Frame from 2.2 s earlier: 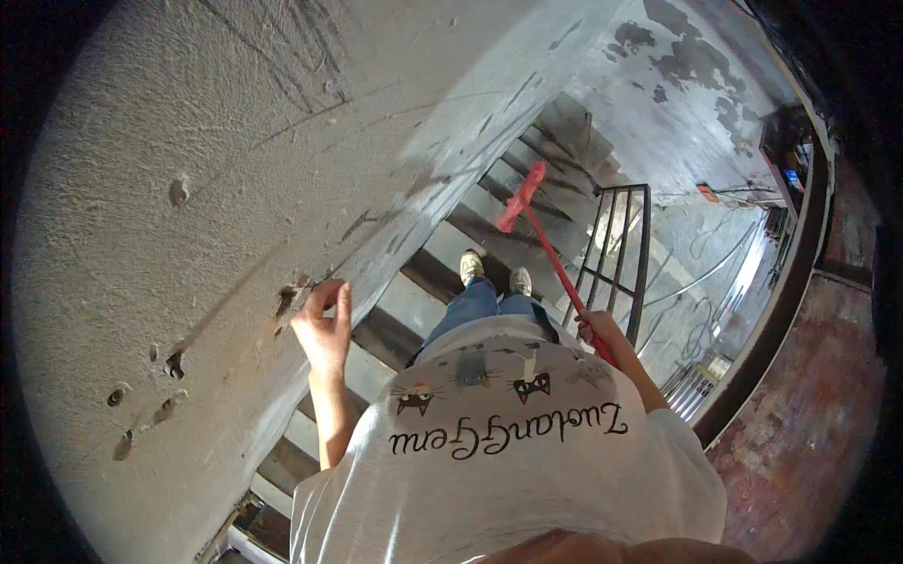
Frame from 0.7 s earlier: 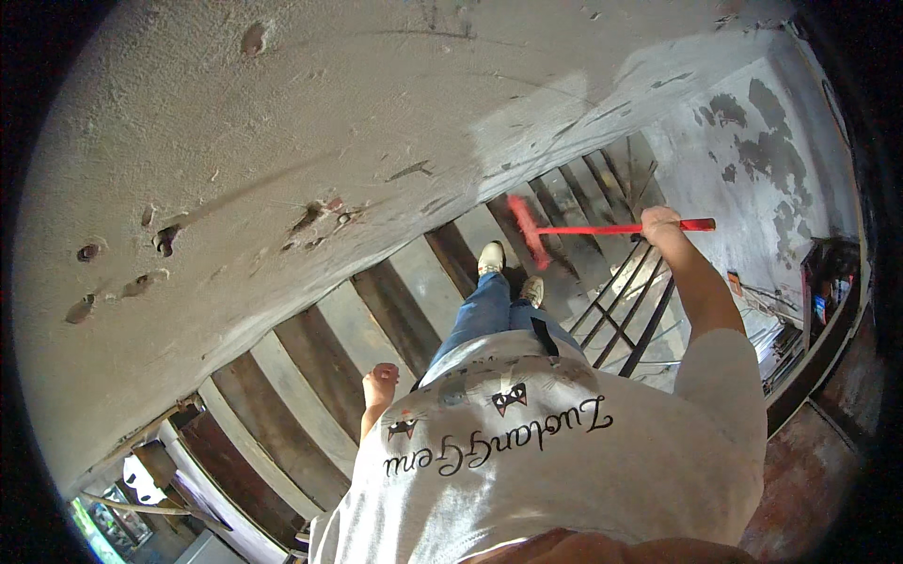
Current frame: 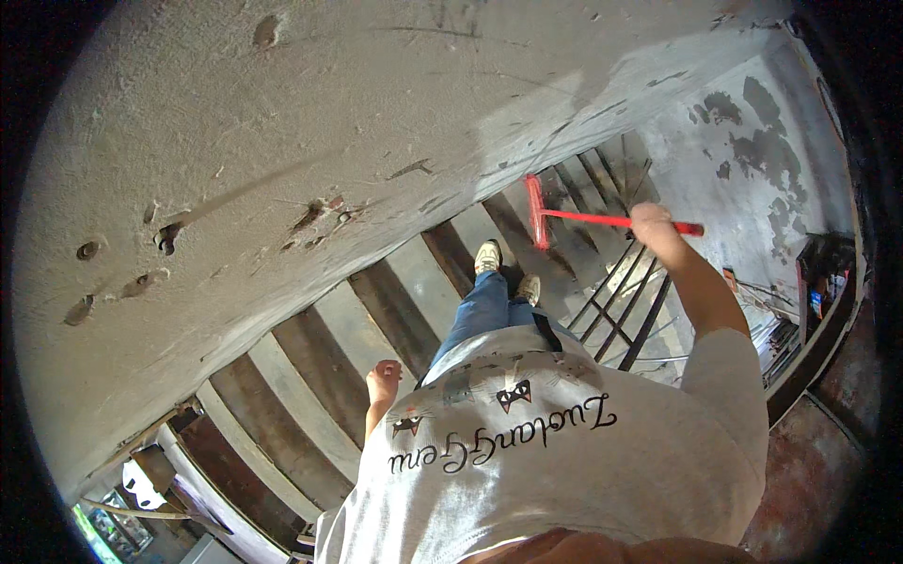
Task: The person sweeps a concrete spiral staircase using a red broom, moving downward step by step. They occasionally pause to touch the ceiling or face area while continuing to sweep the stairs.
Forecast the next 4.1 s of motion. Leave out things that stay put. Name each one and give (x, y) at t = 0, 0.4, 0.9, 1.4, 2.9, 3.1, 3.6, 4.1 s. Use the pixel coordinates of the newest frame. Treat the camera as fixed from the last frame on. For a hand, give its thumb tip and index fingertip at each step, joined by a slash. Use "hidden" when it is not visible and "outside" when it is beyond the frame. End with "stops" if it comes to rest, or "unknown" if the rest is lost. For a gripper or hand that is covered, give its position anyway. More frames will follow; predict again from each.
red broom: (595, 219) (579, 235) (600, 218) (579, 243) (564, 244) (560, 261) (577, 266) (601, 285)
left hand: (397, 365)/(397, 365) (402, 366)/(401, 367) (409, 369)/(406, 369) (391, 352)/(390, 351) (404, 353)/(400, 351) (433, 315)/(432, 307) (491, 301)/(492, 275) (512, 264)/(513, 239)
right hand: (640, 225)/(641, 220) (627, 228)/(629, 225) (649, 257)/(659, 262) (613, 301)/(623, 305) (592, 302)/(599, 307) (582, 319)/(587, 324) (613, 328)/(618, 334) (631, 344)/(637, 351)

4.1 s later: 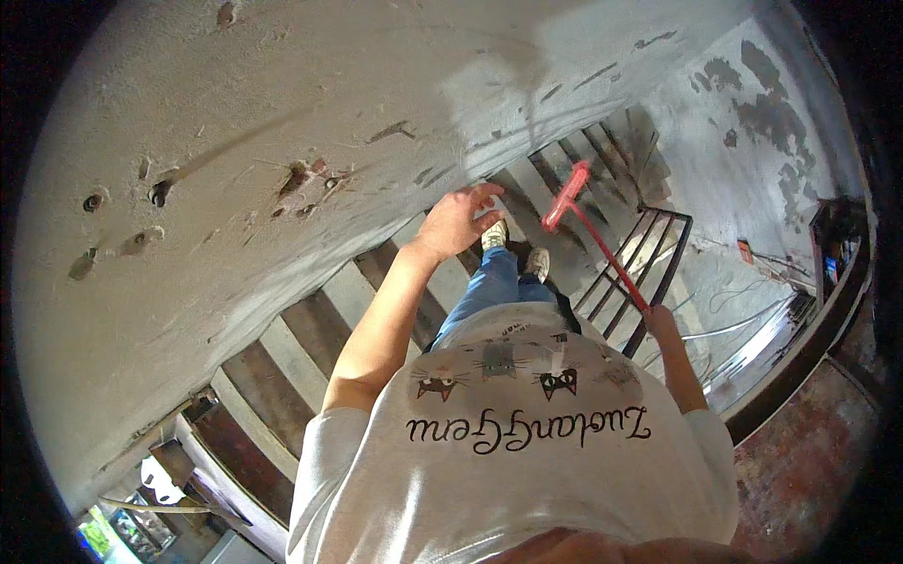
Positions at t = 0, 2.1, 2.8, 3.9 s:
red broom: (605, 250) (580, 243) (591, 262) (631, 272)
left hand: (499, 220)/(498, 195) (445, 139)/(441, 119) (444, 139)/(438, 122) (440, 138)/(435, 124)
right hand: (641, 310)/(647, 317) (614, 308)/(619, 318) (635, 324)/(641, 330) (673, 317)/(673, 318)

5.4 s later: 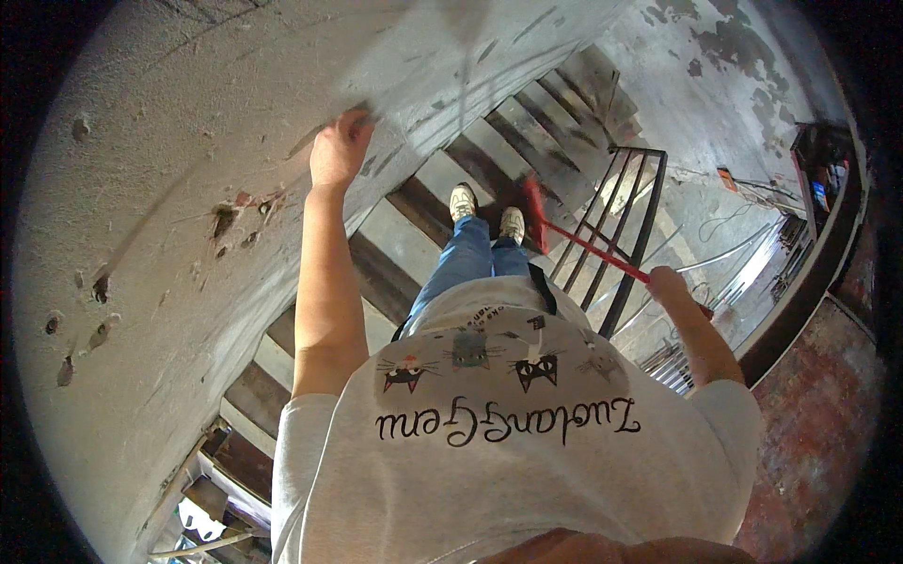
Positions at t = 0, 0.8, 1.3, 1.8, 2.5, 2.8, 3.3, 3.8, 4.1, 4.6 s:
red broom: (595, 251) (587, 245) (593, 179) (529, 172) (540, 178) (600, 185) (537, 194) (556, 180) (517, 221) (352, 330)
left hand: (369, 129)/(361, 119) (372, 131)/(365, 121) (424, 247)/(420, 237) (390, 299)/(387, 296) (408, 298)/(402, 291) (413, 301)/(406, 294) (410, 299)/(404, 292) (421, 296)/(416, 291) (443, 256)/(454, 268) (329, 324)/(342, 317)
right hand: (656, 281)/(658, 282) (642, 273)/(646, 274) (644, 216)/(650, 216) (595, 225)/(605, 233) (604, 228)/(615, 234) (615, 224)/(627, 229) (593, 227)/(605, 231) (678, 254)/(686, 248) (722, 299)/(720, 274) (589, 259)/(589, 247)

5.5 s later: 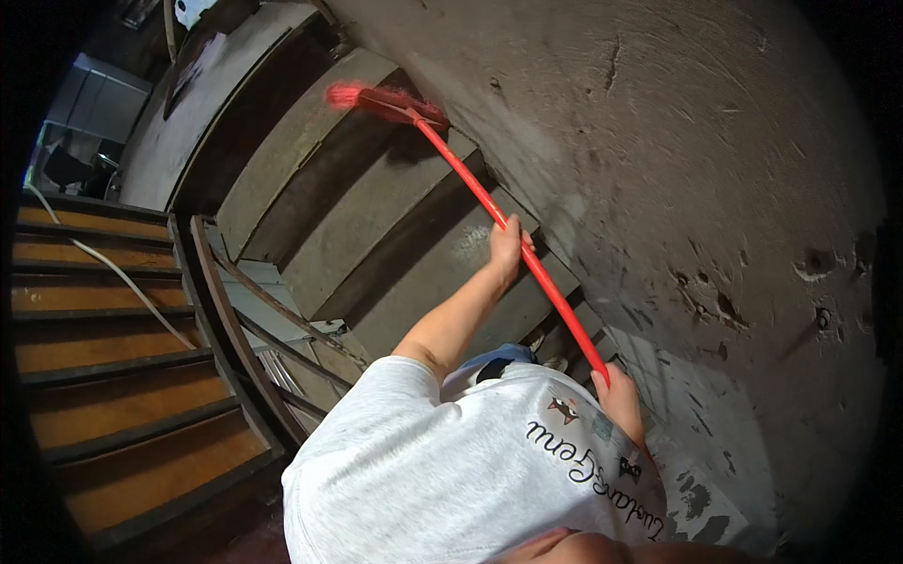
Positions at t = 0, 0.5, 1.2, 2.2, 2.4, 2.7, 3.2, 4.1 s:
red broom: (516, 243) (542, 233) (485, 156) (525, 208) (501, 154) (487, 163) (504, 235) (529, 247)
left hand: (522, 222)/(525, 234) (591, 303)/(589, 313) (511, 169)/(518, 181) (559, 233)/(555, 243) (526, 166)/(524, 177) (506, 159)/(506, 169) (527, 248)/(529, 253) (556, 273)/(553, 277)
right hand: (601, 376)/(607, 381) (619, 439)/(624, 444) (600, 365)/(608, 364) (610, 405)/(616, 408) (604, 368)/(611, 367) (599, 353)/(607, 352) (609, 394)/(620, 397) (609, 411)/(617, 408)

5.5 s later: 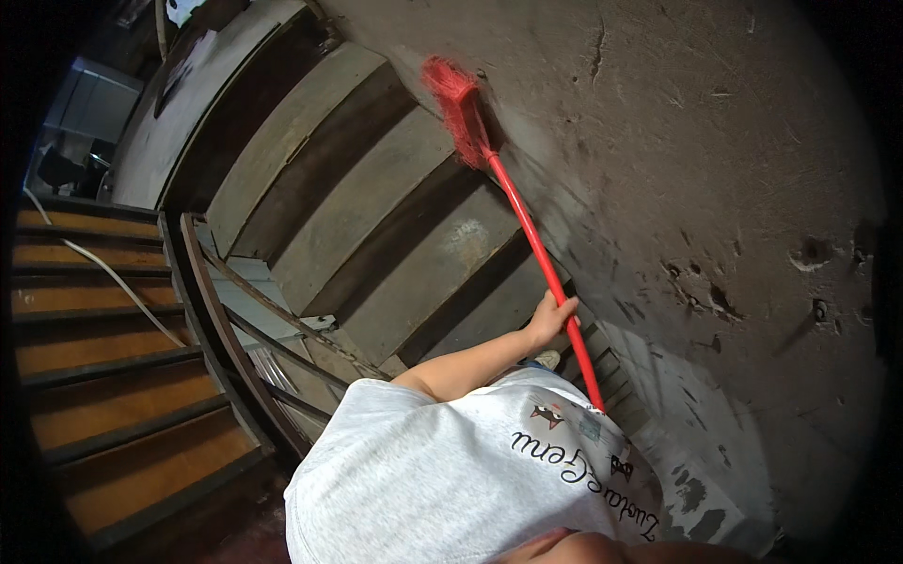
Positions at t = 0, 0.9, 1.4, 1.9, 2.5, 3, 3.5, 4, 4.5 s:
red broom: (546, 265) (529, 271) (544, 325) (563, 337) (545, 337) (493, 270) (373, 259) (427, 205) (468, 235)
left hand: (574, 298)/(566, 298) (550, 286)/(550, 291) (562, 332)/(572, 348) (570, 330)/(579, 352) (568, 352)/(569, 365) (530, 313)/(534, 313) (349, 217)/(354, 225) (402, 168)/(405, 175) (499, 250)/(486, 248)
right hand: (606, 446)/(611, 453) (602, 436)/(608, 443) (648, 465)/(655, 466) (647, 461)/(661, 460) (652, 464)/(661, 463) (658, 441)/(670, 437) (558, 370)/(559, 350) (591, 367)/(596, 351) (626, 407)/(631, 399)

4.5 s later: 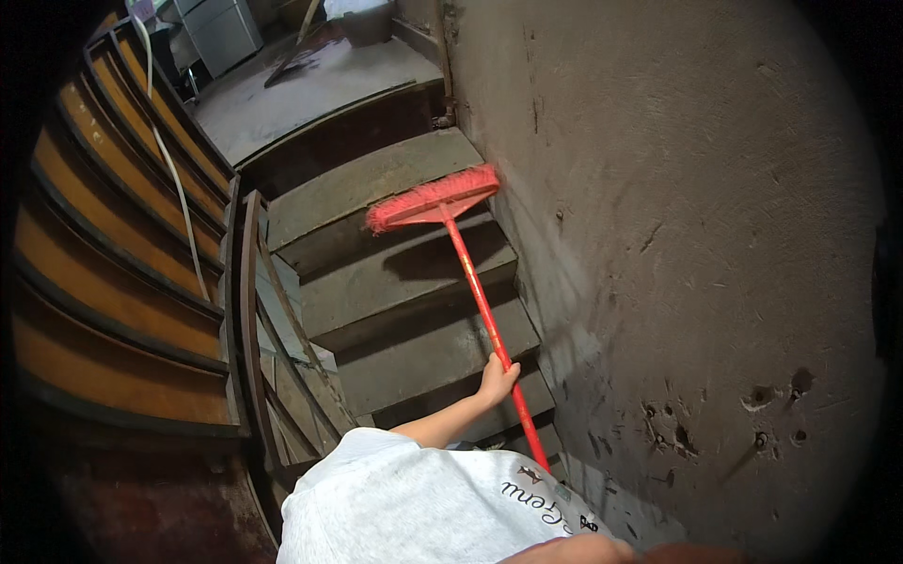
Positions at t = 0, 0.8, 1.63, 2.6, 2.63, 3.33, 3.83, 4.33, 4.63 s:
red broom: (494, 336) (465, 361) (511, 361) (513, 417) (508, 420) (506, 443) (545, 429) (539, 465) (538, 464)
left hand: (515, 357)/(504, 351) (487, 383)/(479, 382) (514, 343)/(508, 353) (536, 443)/(537, 450) (535, 444)/(536, 451) (465, 407)/(468, 412) (525, 380)/(525, 388) (535, 439)/(532, 446) (534, 441)/(533, 447)
right hand: (575, 518)/(582, 513) (571, 511)/(578, 507) (561, 499)/(571, 496) outside outside (600, 501)/(631, 496) (606, 525)/(628, 525) outside outside

